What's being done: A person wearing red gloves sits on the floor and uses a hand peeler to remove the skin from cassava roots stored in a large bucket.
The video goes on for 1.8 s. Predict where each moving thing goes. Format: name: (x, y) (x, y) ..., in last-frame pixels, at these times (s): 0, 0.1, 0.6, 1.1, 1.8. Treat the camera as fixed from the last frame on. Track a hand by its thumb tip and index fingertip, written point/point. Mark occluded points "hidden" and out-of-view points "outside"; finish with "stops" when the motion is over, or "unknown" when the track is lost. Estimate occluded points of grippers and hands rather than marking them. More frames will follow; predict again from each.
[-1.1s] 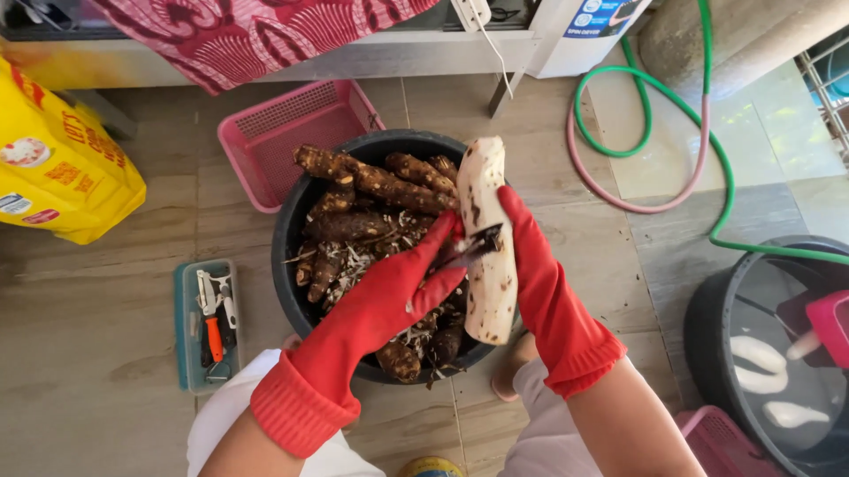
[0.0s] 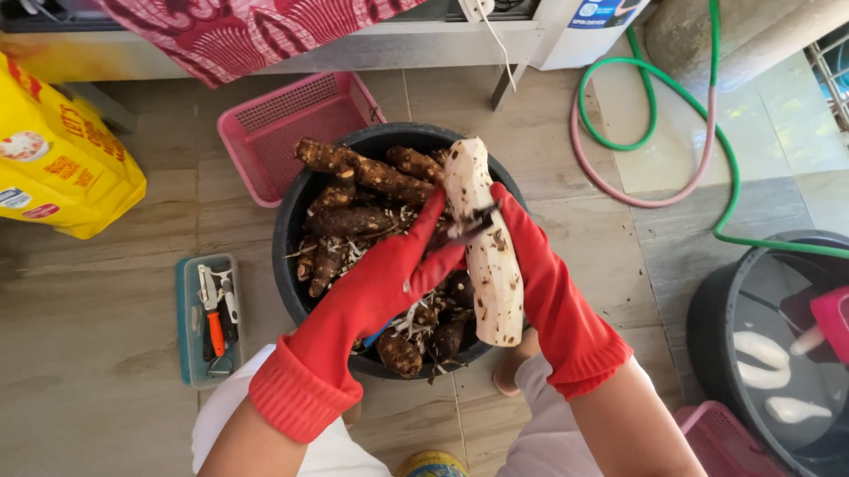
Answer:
metal hand peeler: (470, 225) (479, 239) (475, 205) (465, 205) (451, 171)
left hand: (460, 252)/(447, 189) (463, 269)/(451, 203) (470, 233)/(438, 177) (460, 235)/(445, 172) (429, 202)/(425, 160)
right hand: (522, 181)/(475, 206) (500, 221)/(496, 185) (510, 193)/(471, 215) (515, 189)/(469, 232) (514, 183)/(463, 228)

